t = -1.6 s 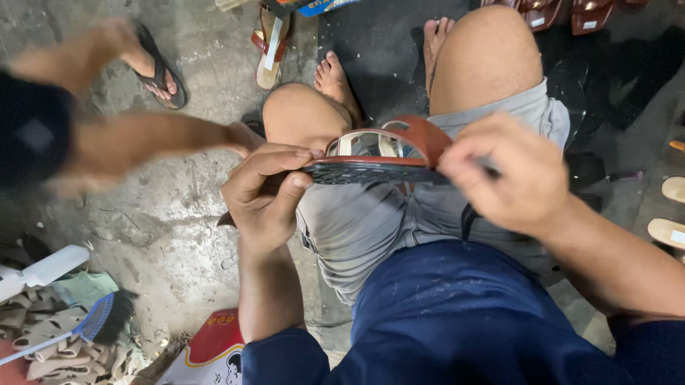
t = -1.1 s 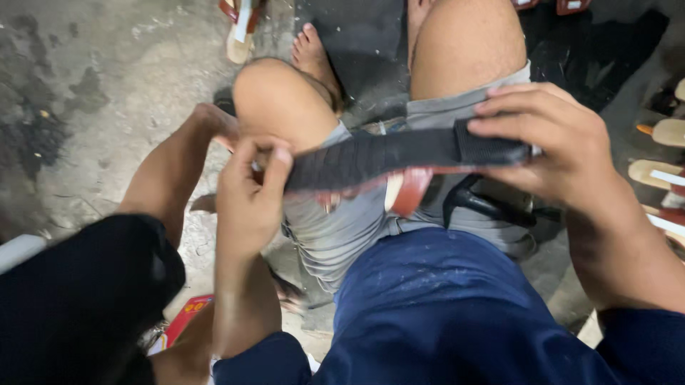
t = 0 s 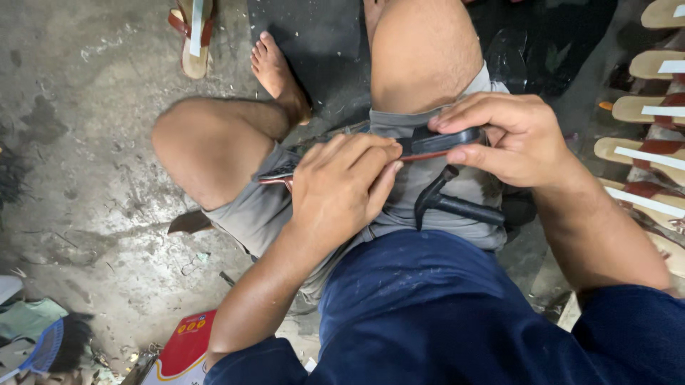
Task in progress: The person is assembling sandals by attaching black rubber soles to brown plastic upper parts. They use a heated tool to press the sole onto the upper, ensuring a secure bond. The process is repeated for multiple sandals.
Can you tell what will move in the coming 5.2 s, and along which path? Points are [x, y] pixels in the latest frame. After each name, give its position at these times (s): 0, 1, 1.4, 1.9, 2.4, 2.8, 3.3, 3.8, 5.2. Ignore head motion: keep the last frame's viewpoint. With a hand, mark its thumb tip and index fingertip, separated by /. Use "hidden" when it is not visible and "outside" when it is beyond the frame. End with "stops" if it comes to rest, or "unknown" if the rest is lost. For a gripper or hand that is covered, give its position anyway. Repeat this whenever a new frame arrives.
brown sandal with black sole: [409, 150] [529, 236] [403, 245] [343, 220] [347, 190] [355, 177] [352, 183] [347, 171] [346, 169]
left hand: [397, 162]/[395, 149] [515, 256]/[527, 216] [389, 308]/[350, 259] [339, 247]/[279, 230] [353, 234]/[319, 202] [329, 241]/[322, 215] [315, 260]/[328, 220] [306, 203]/[302, 171] [312, 168]/[312, 120]
right hand: [448, 156]/[444, 125] [545, 225]/[530, 184] [416, 318]/[391, 266] [360, 247]/[331, 195] [350, 214]/[349, 203] [362, 230]/[360, 211] [356, 243]/[358, 218] [419, 141]/[398, 125] [383, 187]/[388, 181]

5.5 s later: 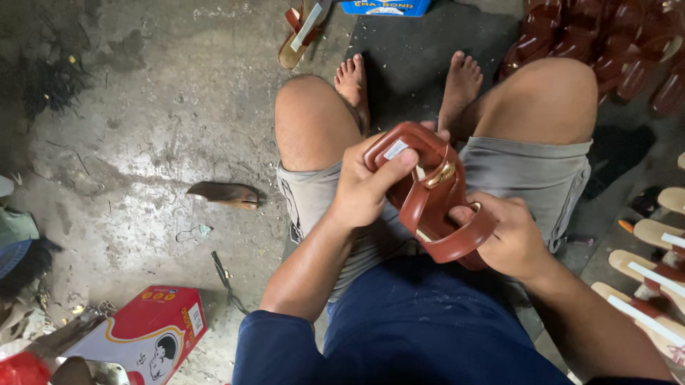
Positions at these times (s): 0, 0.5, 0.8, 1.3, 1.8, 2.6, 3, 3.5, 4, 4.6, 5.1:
brown sandal with black sole: [430, 192] [461, 190] [466, 193] [465, 197] [452, 200] [455, 206] [454, 219] [465, 222] [464, 224] [475, 203] [484, 216]
black hammer: hidden [489, 235] [550, 250] [528, 264] [531, 257] [536, 234] [548, 233] [579, 222] [581, 229] [590, 217] [624, 213]
left hand: [413, 152]/[427, 124] [469, 211]/[453, 118] [455, 242]/[456, 136] [458, 257]/[448, 141] [450, 251]/[436, 143] [451, 225]/[438, 116] [453, 229]/[454, 140] [466, 231]/[476, 147] [474, 214]/[483, 150] [485, 200]/[493, 179] [507, 211]/[509, 183]
right hand: [453, 212]/[457, 216] [490, 260]/[482, 219] [523, 265]/[536, 226] [488, 270]/[487, 259] [486, 261]/[487, 249] [485, 239]/[487, 226] [495, 242]/[496, 225] [509, 246]/[500, 229] [508, 237]/[507, 220] [522, 215]/[528, 202] [533, 218]/[536, 204]

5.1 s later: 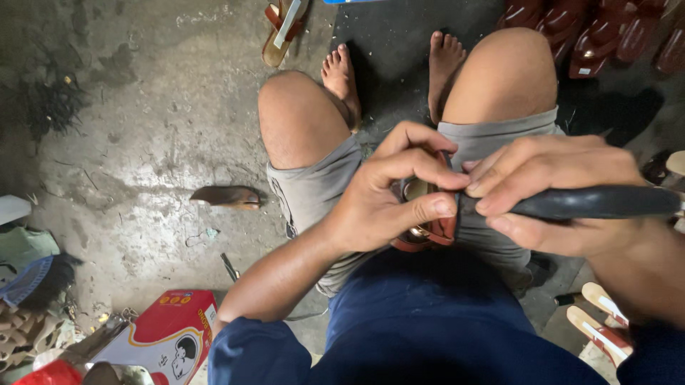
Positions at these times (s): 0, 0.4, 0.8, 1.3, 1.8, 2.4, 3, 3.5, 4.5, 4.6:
brown sandal with black sole: [437, 219] [416, 224] [417, 241] [408, 226] [426, 185] [436, 193] [448, 190] [461, 198] [388, 158] [398, 150]
black hammer: [573, 203] [513, 250] [510, 281] [506, 271] [518, 276] [521, 264] [528, 243] [532, 221] [489, 246] [489, 246]
left hand: [457, 213]/[459, 183] [431, 265]/[448, 193] [429, 279]/[451, 226] [436, 280]/[455, 221] [430, 200]/[381, 135] [449, 244]/[447, 176] [450, 228]/[460, 172] [449, 214]/[455, 126] [378, 124]/[377, 64] [406, 124]/[395, 63]
right hand: [488, 216]/[489, 202] [467, 261]/[462, 248] [459, 280]/[462, 273] [465, 280]/[459, 269] [466, 246]/[483, 226] [478, 253]/[478, 241] [482, 237]/[480, 223] [491, 225]/[491, 211] [465, 260]/[466, 207] [449, 257]/[465, 194]

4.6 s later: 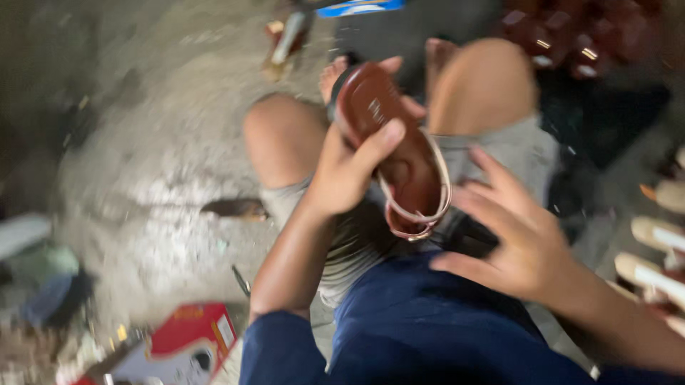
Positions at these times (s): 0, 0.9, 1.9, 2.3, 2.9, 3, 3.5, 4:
brown sandal with black sole: [394, 152] [630, 89] hidden hidden hidden hidden hidden hidden
black rubber sole: hidden hidden hidden [357, 34] outside outside outside outside
left hand: [398, 126]/[391, 67] [352, 69]/[344, 44] [341, 15]/outside [333, 14]/outside outside outside outside outside
right hand: [446, 257]/[461, 195] [637, 85]/[658, 86] outside [400, 26]/outside outside outside outside outside

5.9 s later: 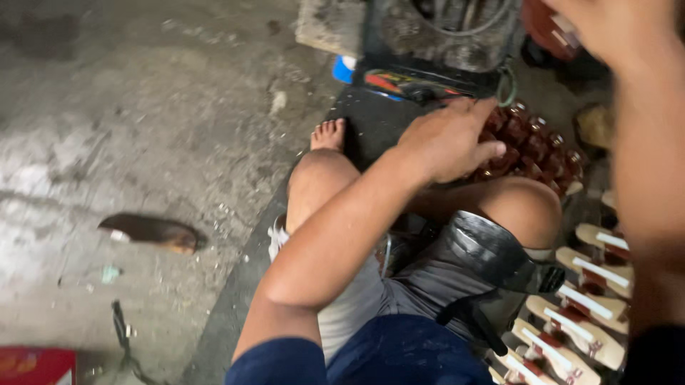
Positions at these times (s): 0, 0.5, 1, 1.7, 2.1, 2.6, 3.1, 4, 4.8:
black rubber sole: [498, 255] [498, 255] [498, 255] [498, 255] [491, 271] [568, 362] [453, 342] [449, 352] [440, 354]
brown sandal upper with tan underside: [551, 27] hidden hidden [453, 272] [434, 309] [445, 311] [434, 308] [441, 301] [442, 299]
left hand: [497, 147]/[487, 96] [497, 158]/[486, 128] [507, 86]/[482, 27] [469, 239]/[470, 194] [433, 266]/[423, 221] [421, 280]/[431, 240] [410, 294]/[432, 255] [431, 332]/[443, 281] [447, 340]/[442, 291]

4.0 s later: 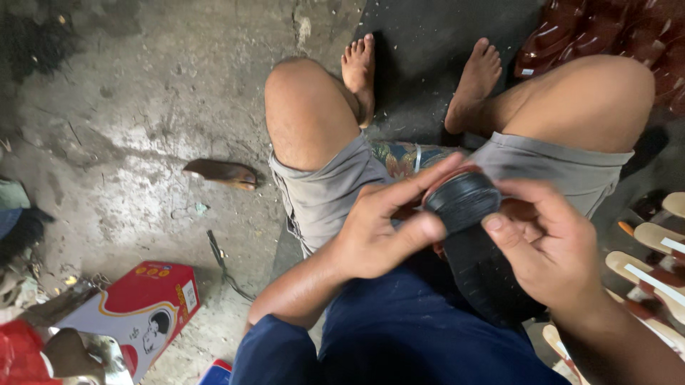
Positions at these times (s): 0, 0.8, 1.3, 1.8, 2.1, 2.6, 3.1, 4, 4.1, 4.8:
black rubber sole: [482, 246] [466, 249] [449, 219] [542, 206] [523, 217] [526, 221] [522, 205] [473, 190] [471, 192] [467, 174]
brown sandal upper with tan underside: [447, 180] [462, 185] [469, 177] [539, 167] [522, 167] [533, 161] [493, 172] [446, 202] [442, 202] [464, 205]
left hand: [435, 215]/[451, 157] [463, 226]/[458, 174] [396, 161]/[400, 134] [470, 265]/[458, 188] [514, 238]/[508, 197] [516, 219]/[507, 211] [497, 199]/[494, 114] [476, 135]/[478, 114] [474, 134]/[471, 123] [406, 151]/[394, 129]
right hand: [493, 224]/[496, 189] [477, 232]/[479, 194] [504, 270]/[499, 226] [590, 191]/[613, 173] [564, 191]/[604, 184] [567, 188]/[598, 173] [595, 165]/[598, 158] [513, 154]/[526, 140] [513, 153]/[517, 138] [520, 211]/[544, 180]

